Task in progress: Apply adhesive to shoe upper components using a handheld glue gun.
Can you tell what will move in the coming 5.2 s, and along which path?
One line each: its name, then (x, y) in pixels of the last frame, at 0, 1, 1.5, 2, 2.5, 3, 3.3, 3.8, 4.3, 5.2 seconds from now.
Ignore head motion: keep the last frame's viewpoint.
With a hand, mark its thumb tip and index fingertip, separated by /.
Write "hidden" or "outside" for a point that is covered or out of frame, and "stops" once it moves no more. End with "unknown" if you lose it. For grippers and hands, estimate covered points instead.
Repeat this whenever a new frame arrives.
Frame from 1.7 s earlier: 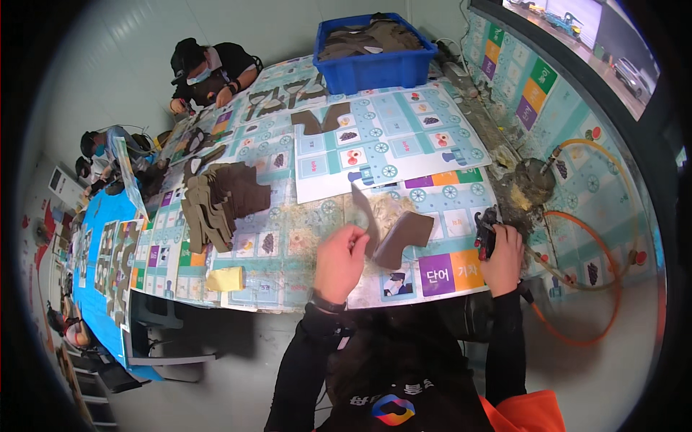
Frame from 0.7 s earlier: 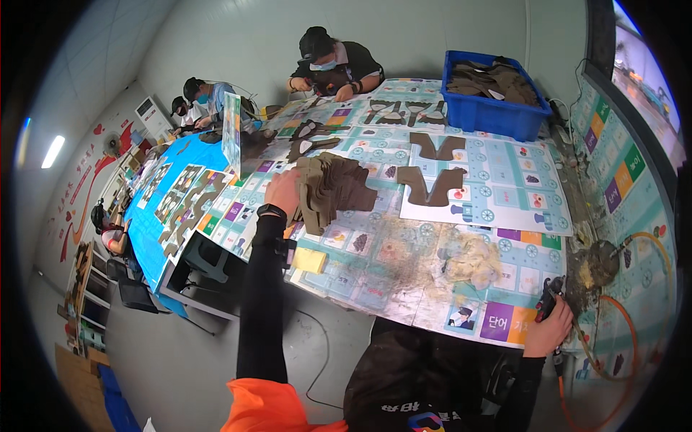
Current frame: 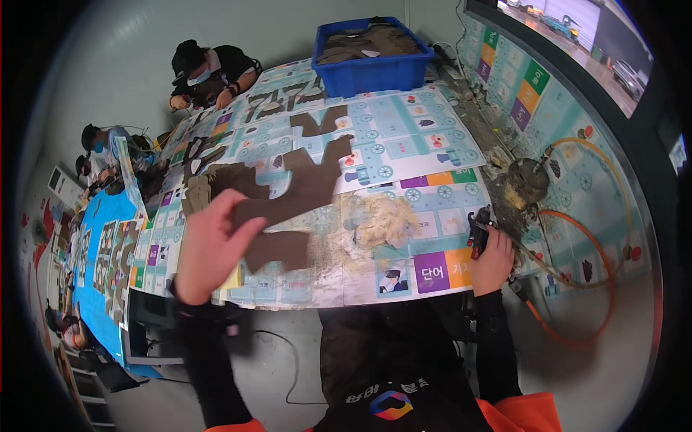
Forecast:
black and red glue spray gun: (479, 231) (481, 226) (400, 184) (385, 184) (387, 187) (388, 193) (390, 198) (393, 209) (396, 224) (408, 239)
brown V-shaped shoe upper piece: (268, 219) (374, 244) stops
left hand: (261, 221)/(253, 208) (355, 252)/(342, 247) (287, 273)/(287, 268) stops
right hand: (479, 251)/(491, 228) (489, 243)/(487, 227) (416, 204)/(411, 200) (404, 194)/(413, 199) (407, 198)/(416, 201) (407, 203)/(417, 207) (410, 211)/(419, 214) (417, 224)/(417, 220) (416, 242)/(413, 238) (418, 254)/(415, 245)

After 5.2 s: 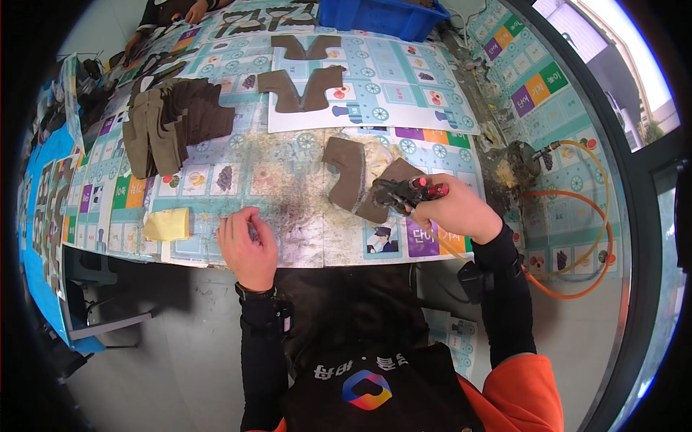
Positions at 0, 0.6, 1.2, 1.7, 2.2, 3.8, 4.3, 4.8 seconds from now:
black and red glue spray gun: (405, 193) (416, 184) (438, 168) (441, 165) (416, 195) (453, 207) (455, 211) (461, 210)
brown V-shaped shoe upper piece: (360, 198) (360, 198) (360, 198) (360, 198) (360, 198) (399, 13) (352, 60) (365, 55)
left hand: (254, 218)/(254, 211) (253, 217)/(253, 211) (251, 218)/(251, 210) (250, 219)/(250, 211) (251, 219)/(252, 212) (365, 12)/(362, 21) (329, 59)/(332, 64) (305, 20)/(294, 32)
right hand: (417, 211)/(410, 201) (425, 205)/(423, 206) (443, 188)/(446, 195) (449, 189)/(446, 186) (427, 216)/(421, 213) (444, 227)/(465, 204) (448, 234)/(470, 209) (449, 231)/(472, 206)

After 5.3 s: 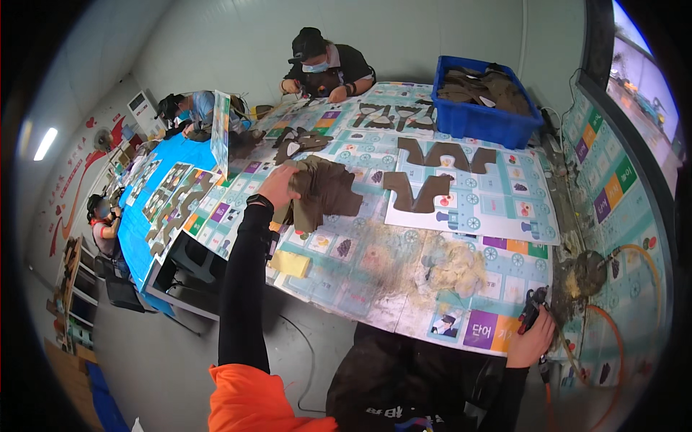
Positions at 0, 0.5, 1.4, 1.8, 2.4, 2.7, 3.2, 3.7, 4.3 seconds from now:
black and red glue spray gun: (532, 309) (534, 308) (526, 307) (536, 304) (474, 241) (469, 236) (470, 239) (471, 244) (472, 252)
brown V-shaped shoe upper piece: hidden (299, 194) (443, 286) stops
left hand: (297, 195)/(296, 170) (287, 196)/(286, 183) (429, 268)/(421, 264) (426, 277)/(418, 270) (367, 283)/(368, 279) stops
right hand: (525, 324)/(543, 306) (526, 325)/(543, 306) (520, 324)/(538, 306) (531, 319)/(543, 302) (486, 255)/(487, 259) (483, 250)/(487, 258) (482, 253)/(489, 261) (482, 257)/(489, 265) (484, 269)/(491, 273)

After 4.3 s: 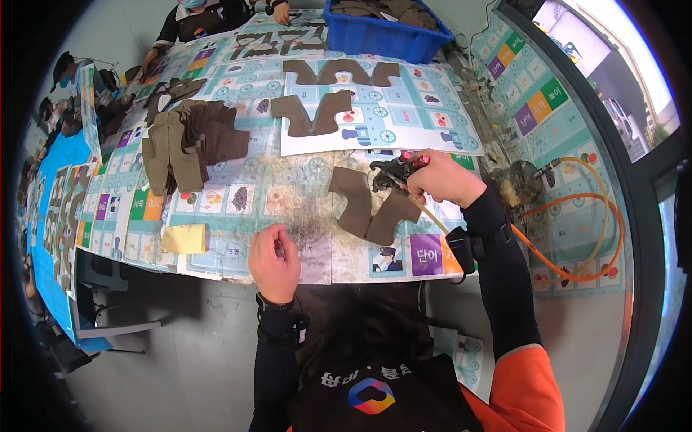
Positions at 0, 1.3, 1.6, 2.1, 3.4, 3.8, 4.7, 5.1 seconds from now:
black and red glue spray gun: (397, 171) (400, 218) (407, 217) (407, 230) (441, 193) (447, 188) (424, 218) (455, 223)
left hand: (283, 234)/(282, 229) (283, 232)/(283, 227) (284, 233)/(283, 227) (283, 233)/(283, 226) (279, 234)/(280, 226) (278, 233)/(278, 227) (280, 232)/(280, 226) (295, 225)/(292, 216)
right hand: (415, 188)/(423, 191) (410, 230)/(400, 221) (417, 231)/(408, 225) (412, 244)/(406, 235) (448, 220)/(446, 214) (452, 210)/(452, 219) (436, 244)/(429, 237) (457, 243)/(451, 222)

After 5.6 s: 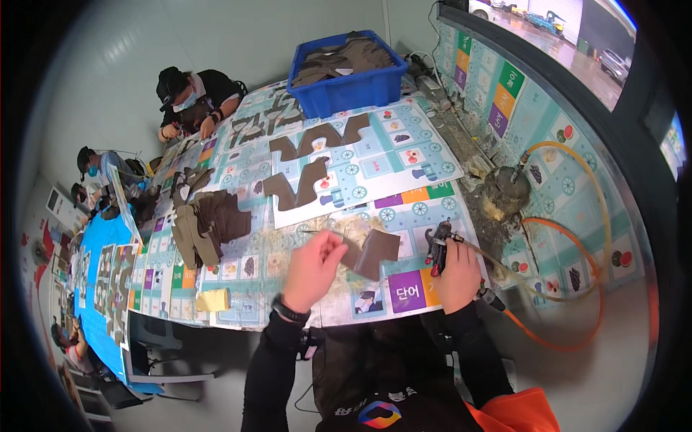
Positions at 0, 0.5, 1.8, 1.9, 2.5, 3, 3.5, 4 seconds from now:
black and red glue spray gun: (438, 247) (420, 254) (444, 246) (444, 243) (450, 249) (450, 252) (441, 254) (452, 245)
brown V-shaped shoe upper piece: (362, 254) (369, 100) (387, 126) stops
brown V-shaped shoe upper piece: hidden hidden hidden hidden (204, 233) (175, 241) (343, 255) (350, 265)
left hand: (343, 244)/(338, 246) (362, 110)/(360, 116) (277, 125)/(268, 129) (223, 163)/(213, 157) (212, 244)/(198, 217) (177, 225)/(172, 226) (328, 241)/(324, 241) (338, 255)/(328, 253)
right hand: (442, 267)/(450, 240) (423, 276)/(441, 247) (448, 267)/(454, 240) (452, 265)/(458, 239) (453, 266)/(458, 243) (450, 268)/(458, 246) (445, 274)/(453, 247) (454, 260)/(459, 241)

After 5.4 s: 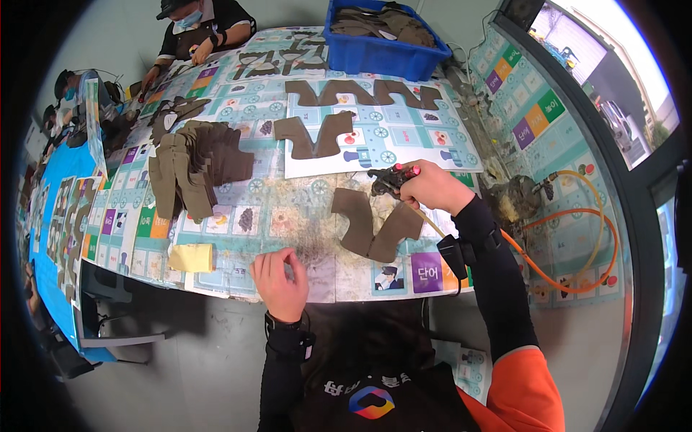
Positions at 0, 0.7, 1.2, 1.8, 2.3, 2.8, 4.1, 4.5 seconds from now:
black and red glue spray gun: (393, 179) (397, 193) (401, 204) (401, 224) (401, 241) (410, 244) (420, 237) (428, 222)
right hand: (404, 193)/(410, 196) (411, 207)/(415, 206) (415, 219)/(420, 219) (415, 238)/(411, 235) (416, 258)/(405, 246) (418, 259)/(412, 244) (427, 254)/(418, 237) (433, 246)/(431, 239)

